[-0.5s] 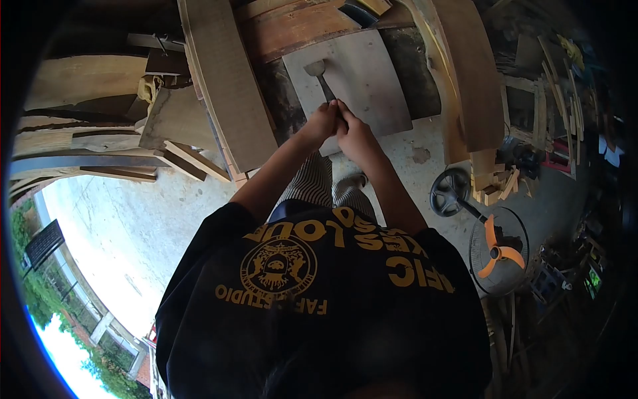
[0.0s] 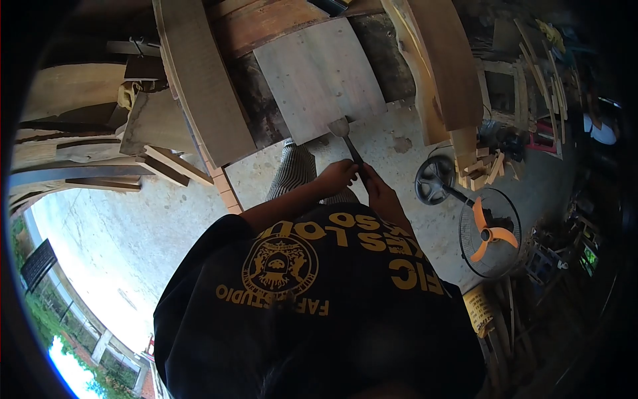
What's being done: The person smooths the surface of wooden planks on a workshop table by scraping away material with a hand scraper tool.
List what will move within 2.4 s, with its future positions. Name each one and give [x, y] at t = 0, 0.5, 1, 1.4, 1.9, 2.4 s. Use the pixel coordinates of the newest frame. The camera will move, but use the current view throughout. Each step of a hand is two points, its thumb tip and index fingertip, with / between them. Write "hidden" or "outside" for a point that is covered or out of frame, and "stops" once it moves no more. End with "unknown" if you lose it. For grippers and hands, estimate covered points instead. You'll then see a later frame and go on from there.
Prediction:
hand scraper with dark handle: [353, 152] [327, 89] [349, 130] [324, 60] [368, 122] [370, 108]
left hand: [357, 168]/[355, 168] [287, 93]/[274, 75] [286, 100]/[275, 78] stops
right hand: [369, 182]/[366, 165] [338, 116]/[339, 101] [357, 161]/[362, 143] [336, 84]/[339, 70] [379, 151]/[381, 135] [381, 139]/[384, 122]

